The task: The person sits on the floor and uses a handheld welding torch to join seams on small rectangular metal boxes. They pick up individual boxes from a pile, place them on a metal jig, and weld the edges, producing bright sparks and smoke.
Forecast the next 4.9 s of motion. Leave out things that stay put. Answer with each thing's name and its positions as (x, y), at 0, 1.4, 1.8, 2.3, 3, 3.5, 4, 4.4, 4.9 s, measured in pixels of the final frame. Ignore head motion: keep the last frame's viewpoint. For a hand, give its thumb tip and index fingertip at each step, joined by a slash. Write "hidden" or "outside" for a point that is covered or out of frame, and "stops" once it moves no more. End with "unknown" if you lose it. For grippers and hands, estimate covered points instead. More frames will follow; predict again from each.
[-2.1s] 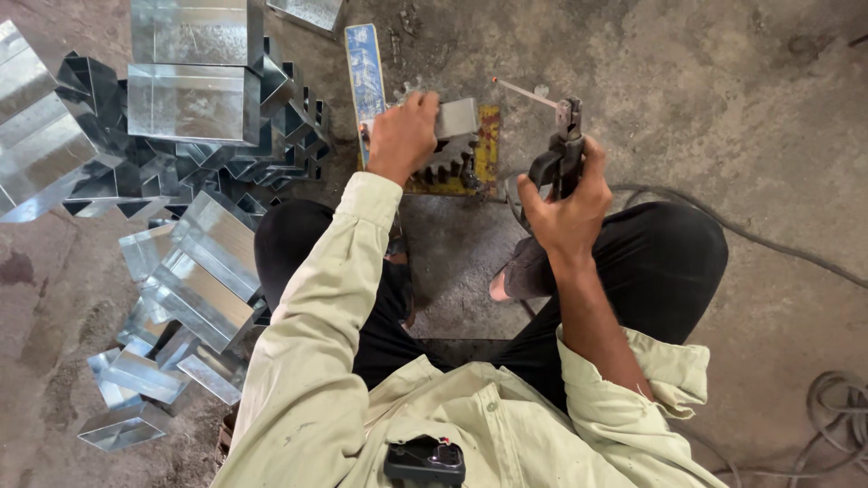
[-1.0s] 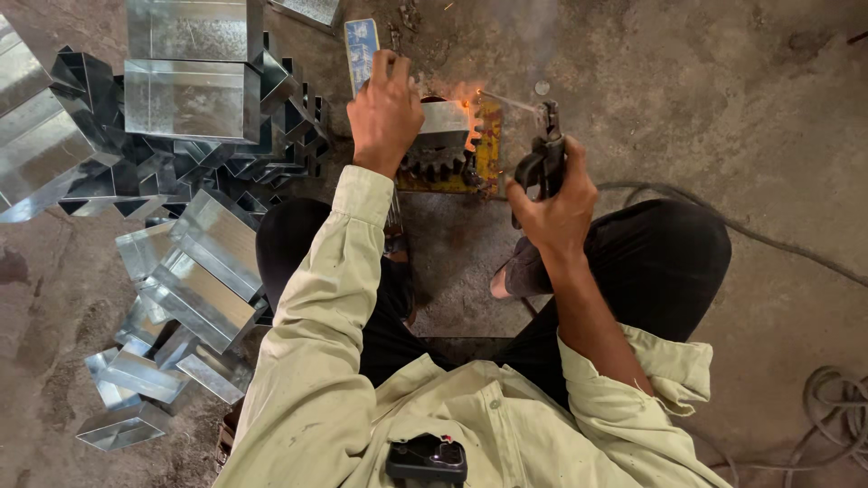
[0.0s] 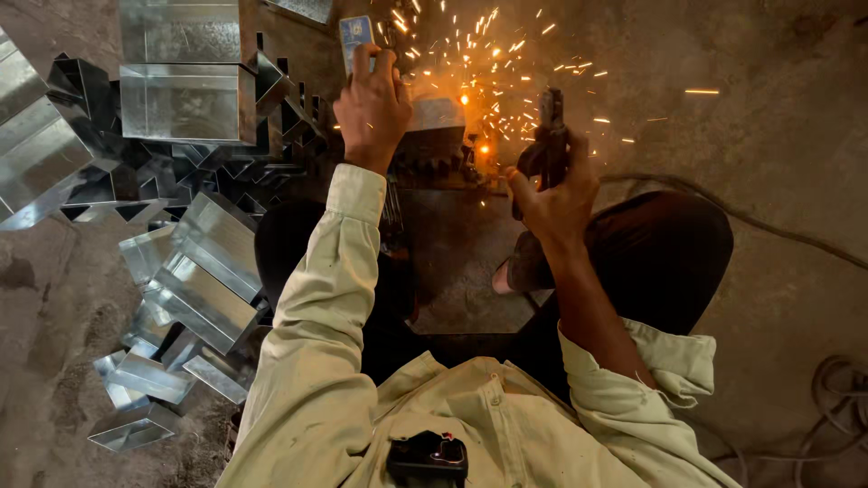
rectangular galvanized metal box: (414, 119) (428, 103) (420, 94) (420, 96) (416, 95) (420, 99) (420, 98) (417, 98) (425, 97)
left hand: (395, 74)/(390, 61) (418, 107)/(420, 104) (427, 110)/(430, 102) (424, 132)/(425, 105) (432, 154)/(428, 149) (437, 160)/(428, 134) (433, 157)/(429, 148) (435, 146)/(429, 143) (433, 108)/(420, 63)
right hand: (514, 169)/(545, 132) (514, 156)/(568, 123) (513, 158)/(569, 124) (501, 169)/(549, 127) (506, 168)/(535, 133) (502, 171)/(544, 131) (501, 169)/(545, 124) (507, 160)/(550, 127) (516, 165)/(568, 127)

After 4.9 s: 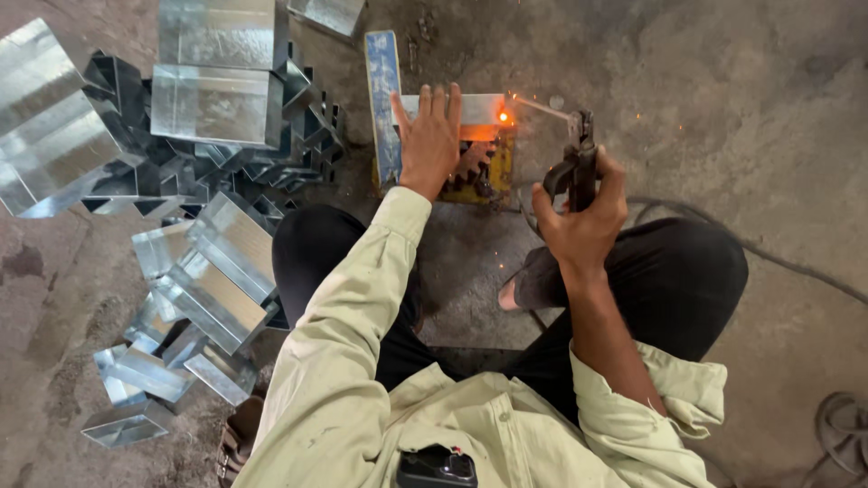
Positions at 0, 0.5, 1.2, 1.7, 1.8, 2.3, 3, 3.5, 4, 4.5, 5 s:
black welding electrode holder: (576, 164) (578, 165) (578, 165) (564, 169) (561, 165) (568, 166) (570, 168) (571, 170) (576, 170) (600, 170) (595, 177)
rectangular galvanized metal box: (453, 114) (415, 121) (442, 112) (446, 111) (445, 111) (442, 117) (449, 119) (455, 121) (458, 123) (466, 127) (440, 143)
left hand: (460, 125)/(451, 82) (428, 107)/(374, 74) (432, 120)/(459, 103) (442, 117)/(448, 91) (444, 114)/(451, 86) (439, 117)/(444, 91) (448, 114)/(443, 77) (435, 93)/(424, 61) (439, 97)/(432, 67) (470, 125)/(458, 80) (445, 149)/(454, 125)
right hand: (539, 185)/(594, 151) (539, 186)/(595, 151) (538, 186)/(596, 153) (529, 184)/(581, 149) (529, 186)/(583, 148) (532, 183)/(586, 150) (536, 182)/(587, 151) (537, 186)/(588, 157) (540, 193)/(583, 160) (557, 184)/(611, 154) (554, 191)/(613, 165)

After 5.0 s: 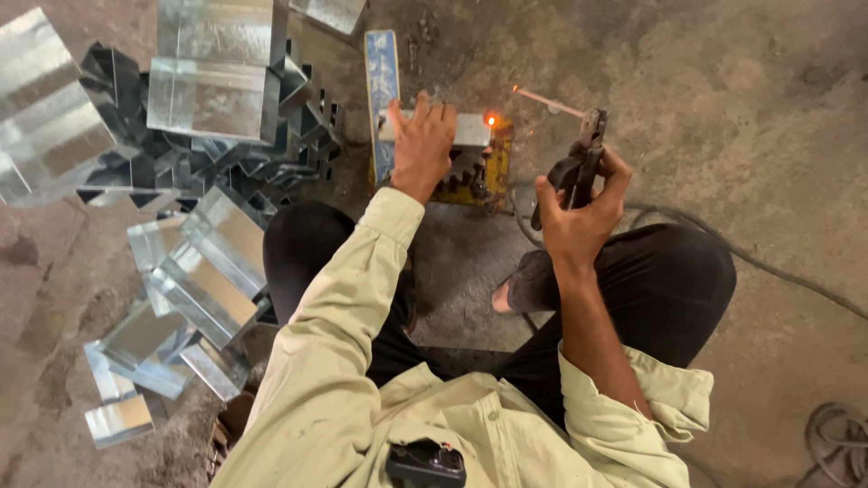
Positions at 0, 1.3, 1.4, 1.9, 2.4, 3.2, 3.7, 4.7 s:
black welding electrode holder: (583, 164) (574, 186) (571, 180) (588, 201) (562, 137) (569, 154) stops
rectangular galvanized metal box: (212, 100) (212, 100) (219, 120) (336, 114) (457, 108) (476, 97) stops
left hand: (440, 138)/(449, 114) (246, 161)/(236, 144) (255, 155)/(247, 145) (326, 103)/(329, 100) (475, 102)/(474, 97) (442, 110)/(444, 95) (417, 83)/(420, 77) (418, 83)/(420, 80)
right hand: (544, 178)/(600, 152) (541, 193)/(590, 168) (540, 191)/(588, 166) (616, 165)/(607, 167) (522, 164)/(588, 112) (537, 163)/(578, 144) stops

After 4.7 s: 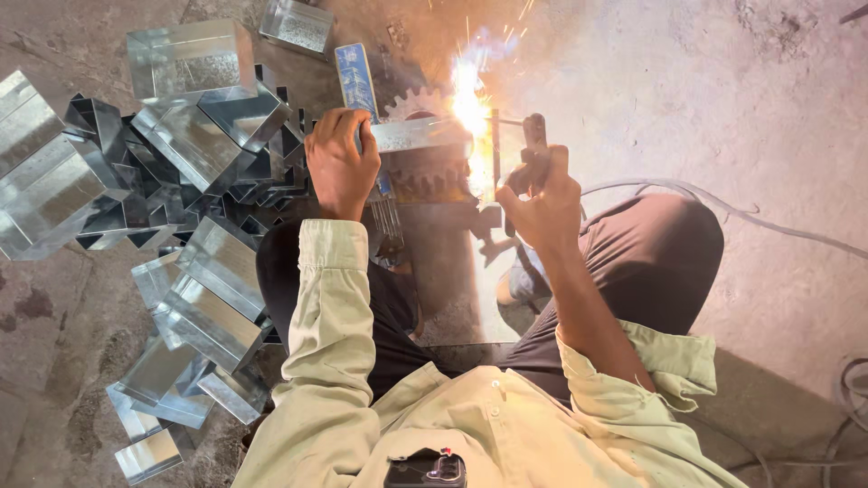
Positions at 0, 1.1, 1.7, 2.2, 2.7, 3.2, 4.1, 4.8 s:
black welding electrode holder: (533, 163) (545, 157) (521, 163) (517, 169) (508, 155) (535, 157) (540, 154) (531, 155)
rectangular galvanized metal box: (418, 138) (408, 103) (400, 111) (405, 108) (403, 104) (405, 109) (408, 128) (423, 130)
left hand: (365, 122)/(366, 120) (420, 124)/(393, 124) (395, 111)/(395, 105) (399, 114)/(407, 124) (399, 114)/(408, 124) (401, 118)/(405, 122) (416, 121)/(426, 102) (427, 98)/(419, 75)
right hand: (503, 186)/(535, 157) (511, 174)/(546, 152) (493, 186)/(531, 157) (491, 191)/(525, 158) (488, 191)/(514, 160) (503, 180)/(534, 152) stops

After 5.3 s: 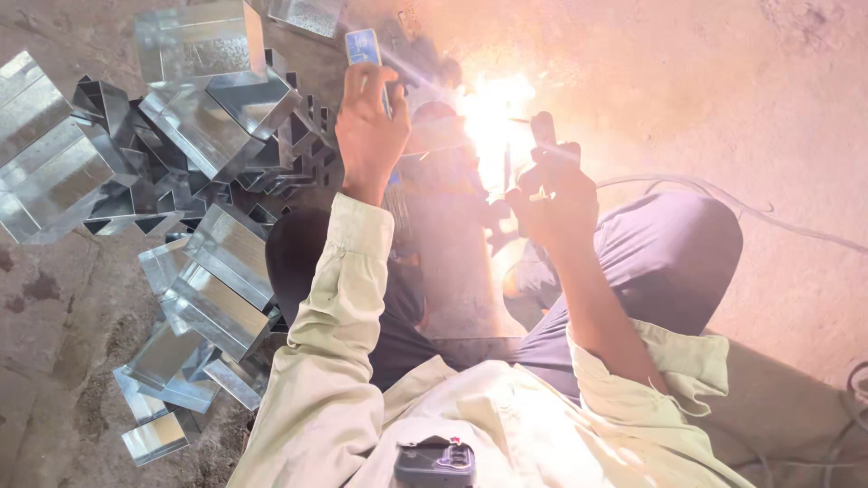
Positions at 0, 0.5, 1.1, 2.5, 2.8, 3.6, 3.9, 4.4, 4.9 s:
black welding electrode holder: (542, 160) (568, 159) (548, 167) (569, 164) (528, 172) (539, 171) (539, 169) (532, 163) (562, 161)
left hand: (398, 89)/(393, 79) (388, 88)/(381, 72) (392, 93)/(386, 78) (413, 110)/(409, 100) (412, 109)/(410, 102) (407, 109)/(404, 102) (407, 110)/(403, 103) (404, 110)/(401, 101) (414, 116)/(409, 101)
right hand: (513, 186)/(540, 153) (532, 179)/(564, 151) (520, 189)/(557, 164) (547, 166)/(575, 156) (508, 201)/(528, 143) (513, 196)/(553, 144) (515, 195)/(553, 144) (510, 195)/(538, 151) (525, 180)/(576, 136)

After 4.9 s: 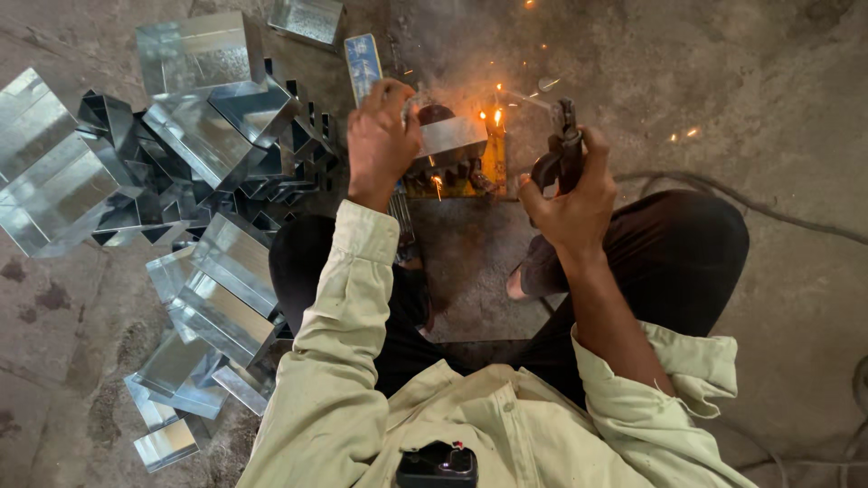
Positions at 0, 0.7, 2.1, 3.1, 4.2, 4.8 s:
black welding electrode holder: (563, 152) (554, 145) (532, 156) (536, 156) (545, 153) (544, 151)
rectangular galvanized metal box: (437, 140) (410, 95) (424, 102) (431, 106) (418, 105) (417, 134)
left hand: (413, 108)/(409, 93) (406, 93)/(412, 94) (416, 104)/(427, 130) (390, 93)/(402, 121) (413, 102)/(425, 115) (415, 164)/(420, 165)
right hand: (526, 172)/(577, 127) (520, 168)/(570, 122) (506, 181)/(550, 128) (510, 183)/(545, 139) (511, 176)/(558, 129) (511, 174)/(553, 125)

